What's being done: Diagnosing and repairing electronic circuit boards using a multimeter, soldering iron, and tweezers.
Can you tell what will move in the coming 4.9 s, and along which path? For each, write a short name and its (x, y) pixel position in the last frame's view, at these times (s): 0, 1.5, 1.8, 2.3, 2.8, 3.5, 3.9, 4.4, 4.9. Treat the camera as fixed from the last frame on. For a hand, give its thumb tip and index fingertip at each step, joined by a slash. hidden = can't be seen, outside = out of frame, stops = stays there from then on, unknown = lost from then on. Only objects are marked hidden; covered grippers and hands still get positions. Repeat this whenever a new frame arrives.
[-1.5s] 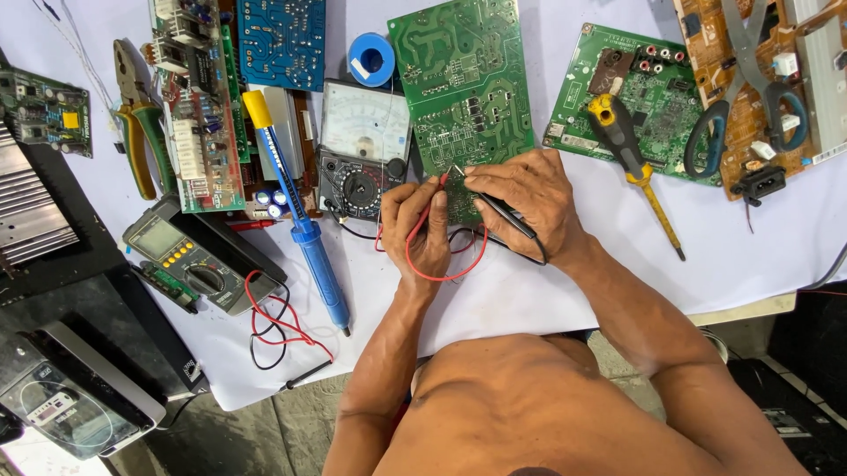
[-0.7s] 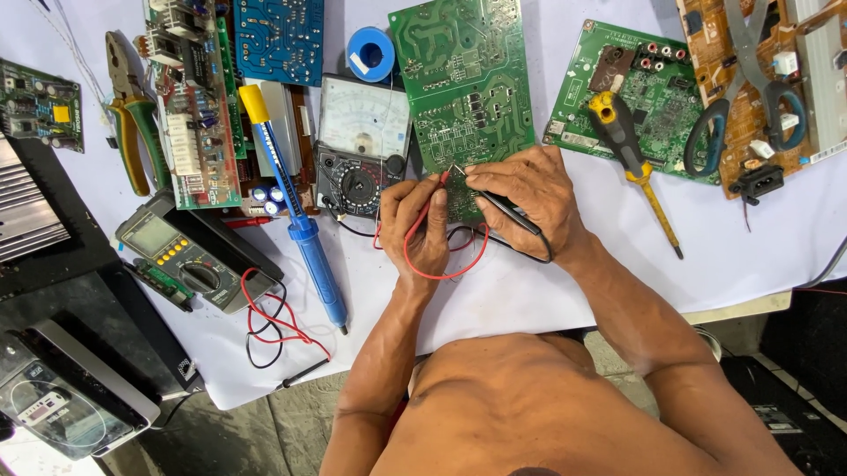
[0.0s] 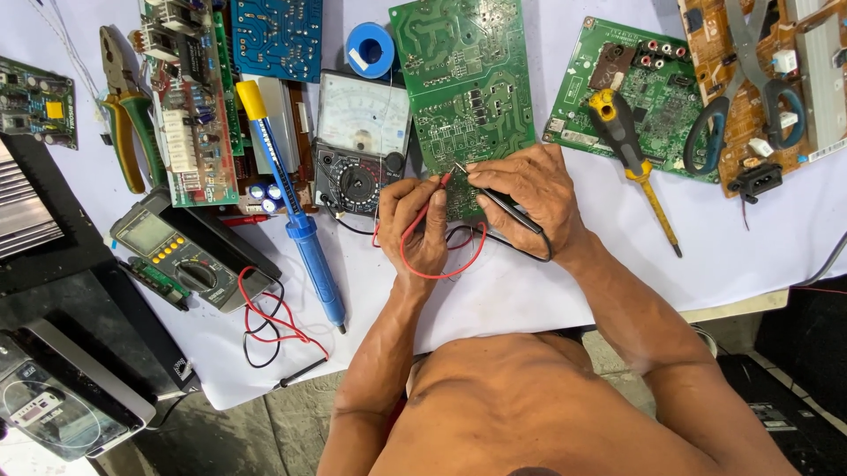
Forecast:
red multimeter probe: (434, 194) (448, 187) (448, 186) (443, 196) (442, 195) (415, 206) stops
black multimeter probe: (507, 208) (524, 204) (519, 202) (523, 203) (523, 203) (484, 224) stops
left hand: (438, 193)/(435, 180) (456, 188)/(446, 171) (454, 188)/(446, 170) (449, 193)/(443, 178) (450, 193)/(442, 176) (426, 198)/(421, 188) (427, 198)/(422, 189) (423, 198)/(420, 187) (420, 195)/(419, 188)
right hand: (476, 194)/(467, 178) (496, 189)/(487, 174) (490, 188)/(482, 173) (492, 191)/(483, 176) (491, 190)/(487, 175) (453, 210)/(448, 190) (456, 209)/(450, 194) (461, 204)/(456, 191) (452, 215)/(451, 192)

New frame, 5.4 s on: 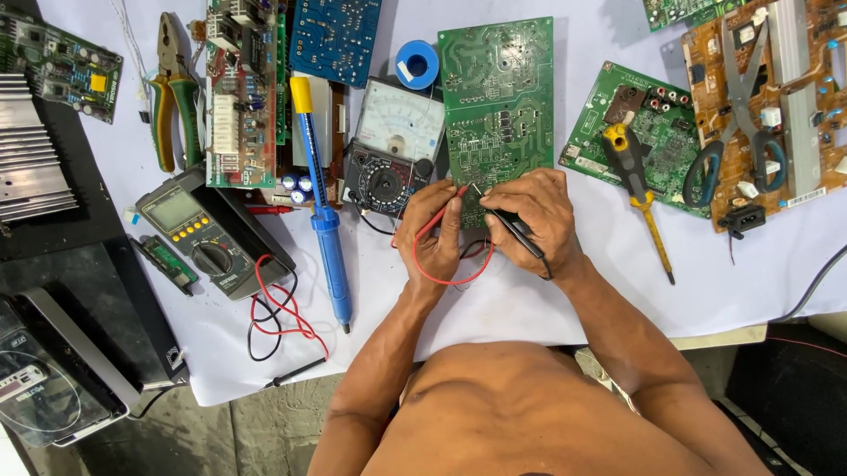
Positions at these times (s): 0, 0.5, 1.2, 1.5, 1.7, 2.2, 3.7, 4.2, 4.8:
left hand: (457, 200)/(455, 194) (459, 202)/(457, 194) (464, 200)/(460, 189) (463, 205)/(460, 197) (464, 204)/(460, 194) (461, 201)/(457, 192) (450, 207)/(452, 204) (451, 207)/(451, 200) (436, 207)/(436, 195)
right hand: (485, 214)/(482, 204) (488, 208)/(484, 196) (487, 213)/(486, 205) (494, 210)/(494, 202) (494, 210)/(491, 202) (495, 204)/(491, 193) (486, 214)/(482, 203) (482, 213)/(478, 200) (467, 216)/(464, 205)

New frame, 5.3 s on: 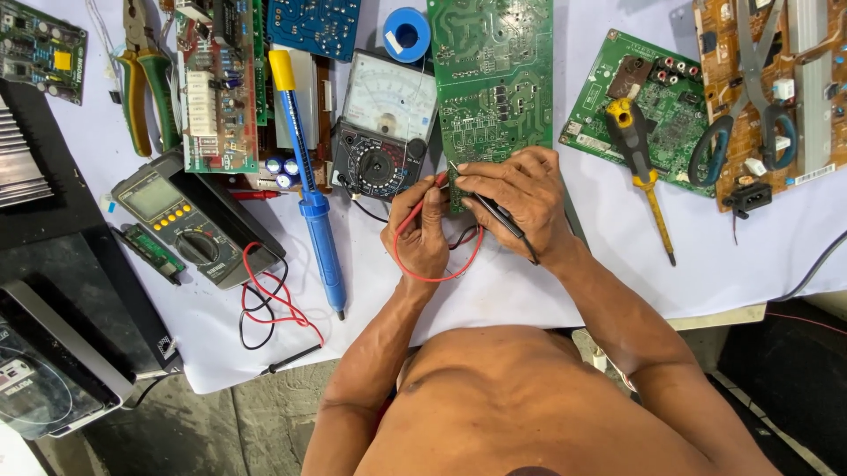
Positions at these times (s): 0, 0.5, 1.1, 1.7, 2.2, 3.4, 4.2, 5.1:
red multimeter probe: (423, 200) (423, 200) (421, 203) (419, 206) (417, 205) (422, 201) (416, 216) (419, 214)
black multimeter probe: (496, 212) (500, 215) (501, 219) (506, 222) (503, 220) (505, 221) (499, 240) (501, 236)
left hand: (433, 190)/(430, 177) (431, 189)/(429, 175) (433, 190)/(434, 183) (432, 194)/(434, 189) (427, 194)/(429, 186) (432, 189)/(431, 178) (430, 204)/(432, 197) (435, 200)/(435, 192)
right hand: (460, 196)/(456, 182) (465, 198)/(458, 188) (466, 204)/(459, 197) (468, 208)/(461, 201) (466, 204)/(459, 195) (468, 202)/(460, 197) (466, 221)/(462, 213) (469, 217)/(464, 210)

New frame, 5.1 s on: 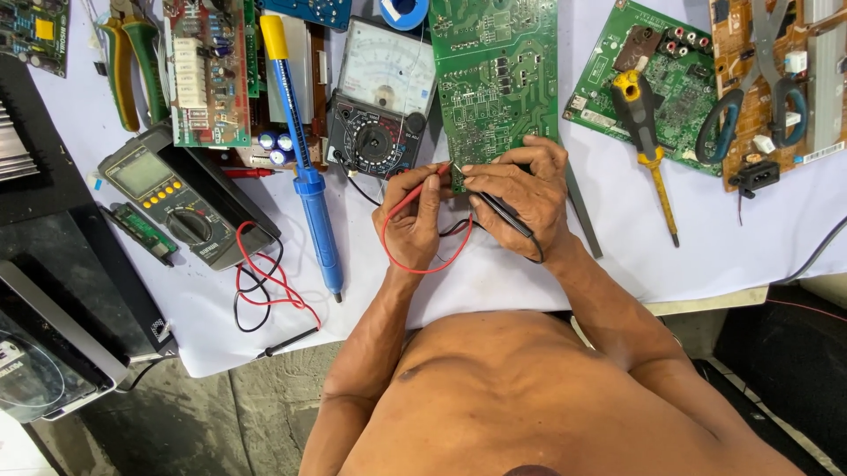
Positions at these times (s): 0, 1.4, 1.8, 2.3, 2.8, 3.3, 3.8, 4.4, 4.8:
right hand: (469, 193)/(465, 185) (480, 203)/(474, 195) stops

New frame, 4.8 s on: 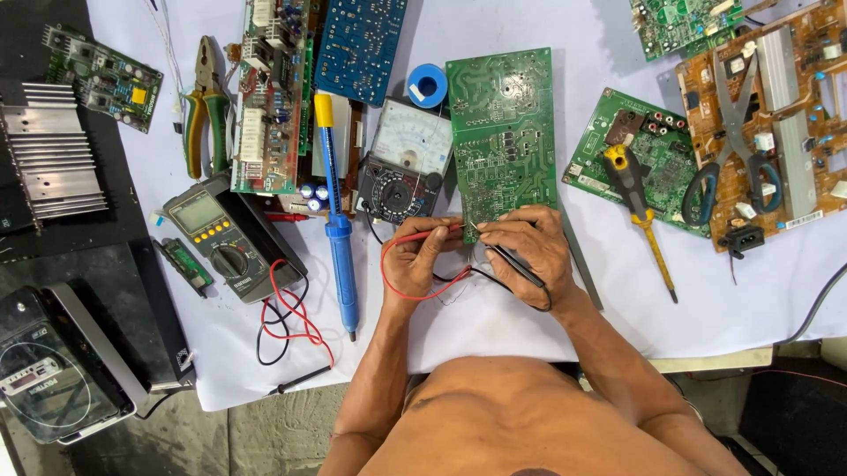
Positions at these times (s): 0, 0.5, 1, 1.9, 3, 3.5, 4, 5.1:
red multimeter probe: (427, 234) (429, 232) (431, 232) (428, 235) (427, 234) (428, 236) (435, 236) (445, 239)
left hand: (447, 228)/(450, 227) (445, 225)/(448, 220) (445, 223)/(448, 218) (443, 225)/(448, 221) (448, 224)/(449, 221) (448, 226)/(451, 221) (454, 227)/(455, 223) (466, 233)/(462, 227)

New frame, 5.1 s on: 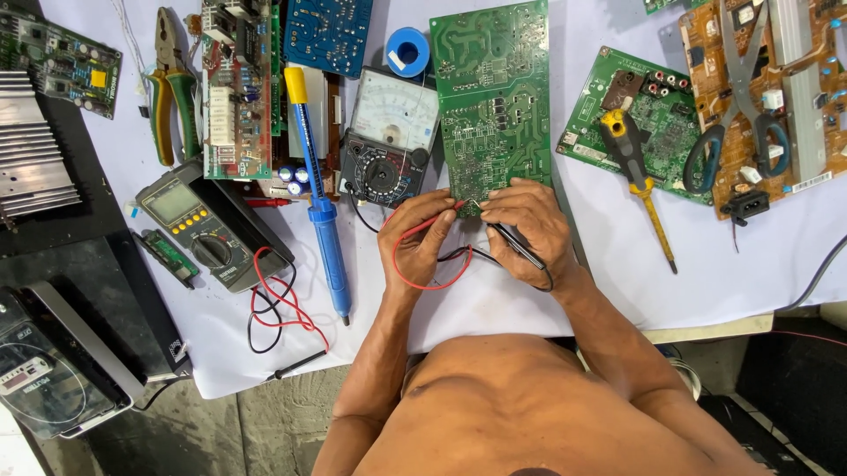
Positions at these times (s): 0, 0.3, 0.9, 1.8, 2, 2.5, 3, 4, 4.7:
red multimeter probe: (433, 219) (435, 219) (437, 220) (440, 215) (437, 214) (435, 214) (436, 211) (438, 200) (445, 201)
black multimeter probe: (517, 245) (517, 244) (519, 242) (519, 215) (520, 224) (519, 223) (511, 220) (507, 216) (519, 211)
left hand: (454, 212)/(450, 206) (453, 211)/(451, 203) (456, 212)/(454, 204) (458, 206)/(454, 195) (455, 204)/(451, 194) (450, 205)/(450, 198) (459, 201)/(453, 190) (454, 188)/(451, 177) (459, 193)/(455, 182)
right hand: (488, 223)/(482, 218) (492, 221)/(488, 212) (488, 223)/(486, 218) (485, 203)/(484, 191) (485, 209)/(480, 201) (485, 206)/(475, 200) (481, 204)/(477, 191) (476, 199)/(473, 188) (492, 189)/(489, 179)

